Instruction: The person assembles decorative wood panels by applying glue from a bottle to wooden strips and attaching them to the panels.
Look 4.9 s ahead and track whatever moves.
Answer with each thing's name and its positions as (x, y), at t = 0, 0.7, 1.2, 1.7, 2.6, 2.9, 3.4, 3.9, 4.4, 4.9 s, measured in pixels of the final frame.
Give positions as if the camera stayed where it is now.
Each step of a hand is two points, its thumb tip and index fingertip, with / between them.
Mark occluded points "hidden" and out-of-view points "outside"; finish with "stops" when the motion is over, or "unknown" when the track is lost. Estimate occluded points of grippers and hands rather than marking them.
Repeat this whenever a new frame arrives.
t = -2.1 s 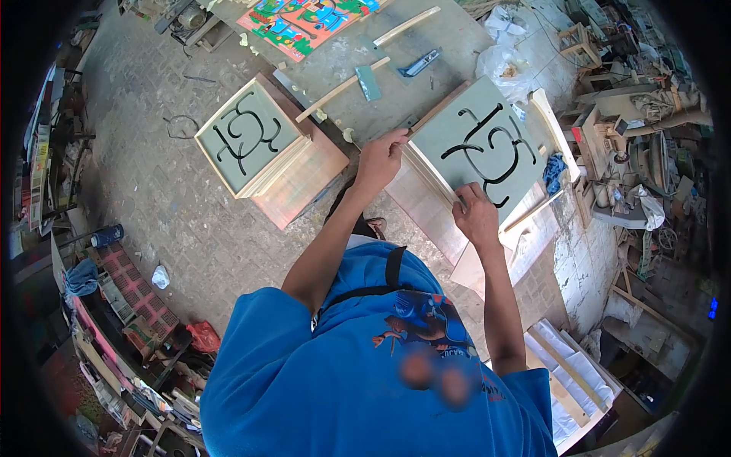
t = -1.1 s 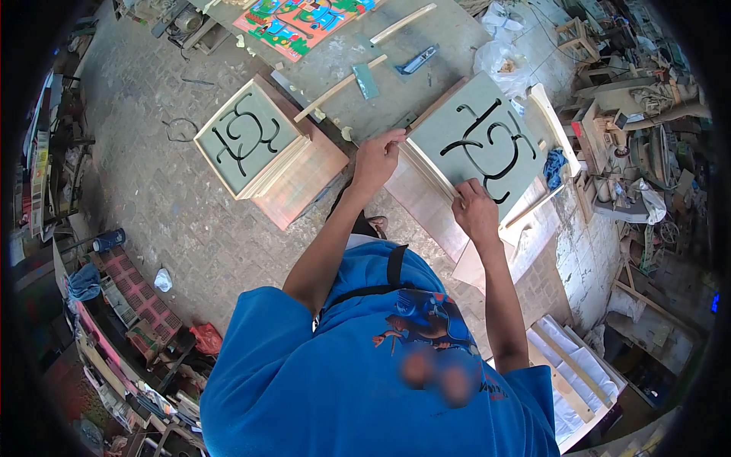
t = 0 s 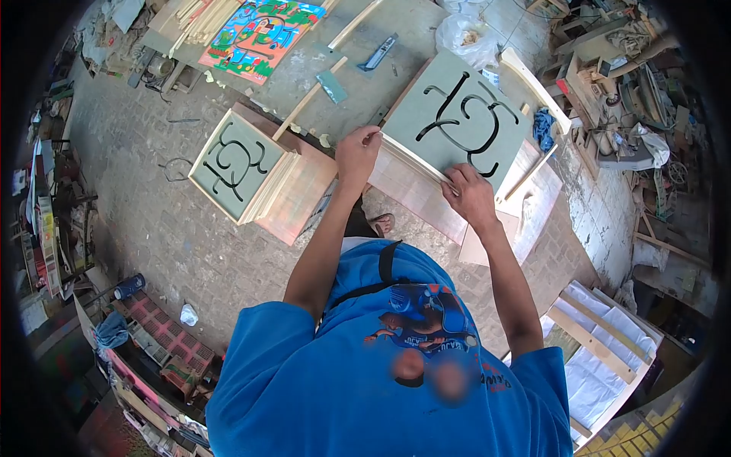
right hand: (447, 185)/(451, 174) (499, 218)/(494, 213) (492, 217)/(489, 214) (492, 217)/(487, 216) (491, 217)/(486, 217) (491, 217)/(487, 217) (491, 217)/(487, 217) (491, 217)/(487, 216) (491, 217)/(487, 216) (495, 221)/(487, 217)

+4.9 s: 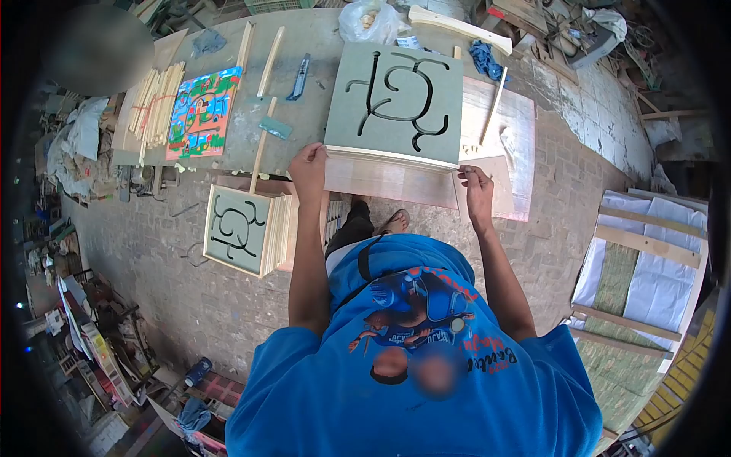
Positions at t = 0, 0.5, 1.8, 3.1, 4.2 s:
left hand: (322, 148)/(320, 144) (354, 138)/(355, 132) (402, 155)/(405, 153) (297, 130)/(302, 126) (350, 142)/(355, 134)
right hand: (468, 170)/(460, 170) (470, 201)/(464, 198) (420, 186)/(456, 175) (502, 227)/(522, 218) (480, 165)/(477, 161)

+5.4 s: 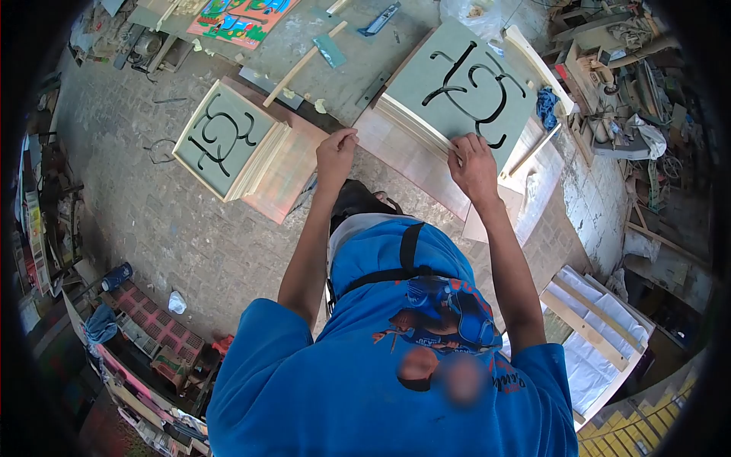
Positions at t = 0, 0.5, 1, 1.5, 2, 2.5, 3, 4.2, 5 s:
pair of thin wooden strips: (339, 5) (339, 5) (339, 5) outside outside (535, 63) (557, 109) (563, 136) (521, 112)
left hand: (352, 138)/(354, 132) (318, 133)/(319, 128) (313, 35)/(310, 37) outside outside (563, 60)/(564, 58) (588, 133)/(588, 125) (614, 146)/(616, 147) (562, 104)/(576, 112)
right hand: (455, 153)/(457, 144) (504, 152)/(497, 159) (521, 123)/(507, 132) (512, 97)/(499, 109) (509, 22)/(502, 18) (563, 103)/(548, 86) (574, 162)/(566, 149) (598, 202)/(595, 175) (552, 193)/(556, 191)

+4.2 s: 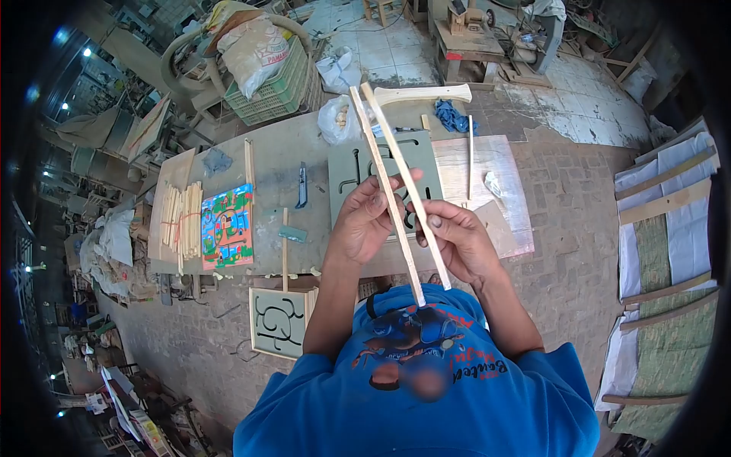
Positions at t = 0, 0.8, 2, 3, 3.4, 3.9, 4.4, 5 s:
pair of thin wooden strips: (399, 192) (381, 202) (400, 191) (410, 192) (408, 192) (406, 191) (397, 187) (383, 183)
small white glue bottle: (493, 184) (495, 183) (451, 99) (449, 85) (447, 96) (445, 114) (443, 138) (437, 159)
left hand: (381, 194)/(395, 181) (357, 197)/(373, 184) (383, 212)/(400, 196) (393, 216)/(412, 200) (392, 214)/(411, 199) (388, 212)/(406, 195) (380, 209)/(399, 190) (367, 196)/(384, 177)
right hand: (433, 219)/(417, 204) (502, 179)/(506, 171) (436, 90)/(432, 98) (419, 72)/(422, 86) (419, 85)/(423, 100) (413, 105)/(418, 117) (405, 135)/(411, 142) (397, 160)/(404, 166)

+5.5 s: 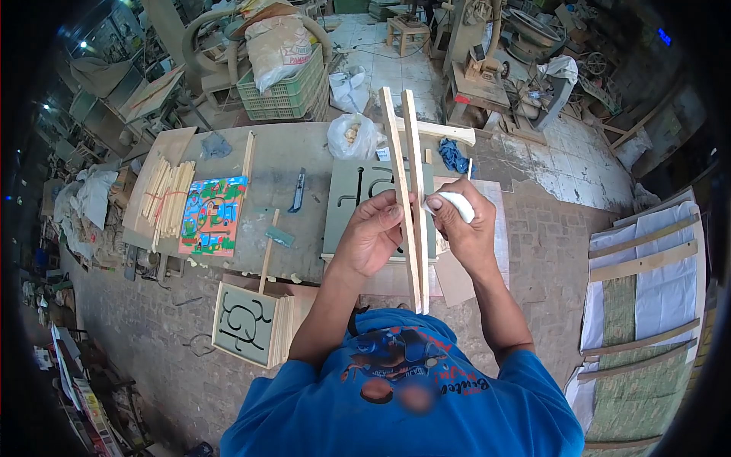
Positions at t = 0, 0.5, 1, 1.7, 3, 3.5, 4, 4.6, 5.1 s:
pair of thin wooden strips: (408, 199) (398, 196) (387, 187) (372, 173) hidden (420, 202) (423, 205) (423, 203) (420, 198)
small white glue bottle: (451, 205) (446, 221) (441, 238) (444, 253) (454, 121) (454, 126) (450, 129) (448, 143) (444, 158)
left hand: (393, 210)/(410, 196) (384, 202)/(401, 185) (367, 188)/(383, 172) (349, 168)/(365, 154) unknown
right hand: (429, 199)/(434, 205) (423, 217)/(428, 221) (417, 236)/(423, 238) (420, 254)/(426, 253) (433, 115)/(424, 113) (441, 116)/(436, 130) (434, 121)/(432, 135) (430, 136)/(430, 145) (425, 153)/(425, 157)

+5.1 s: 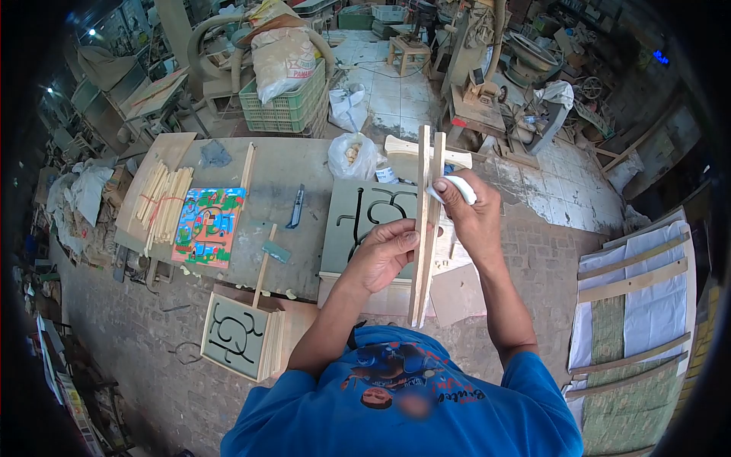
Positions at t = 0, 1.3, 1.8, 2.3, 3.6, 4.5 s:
pair of thin wooden strips: (427, 225) (411, 205) (405, 196) (393, 188) (373, 192) (375, 191)
small white glue bottle: (453, 189) (439, 223) (435, 235) (434, 245) (451, 238) (443, 246)
left hand: (413, 234)/(427, 225) (397, 207)/(412, 196) (390, 197)/(406, 184) (378, 183)/(393, 171) (347, 179)/(359, 173) (349, 180)/(358, 176)
right hand: (437, 183)/(435, 186) (420, 220)/(422, 221) (415, 233)/(420, 237) (412, 246)/(419, 245) (430, 233)/(433, 232) (422, 237)/(428, 235)

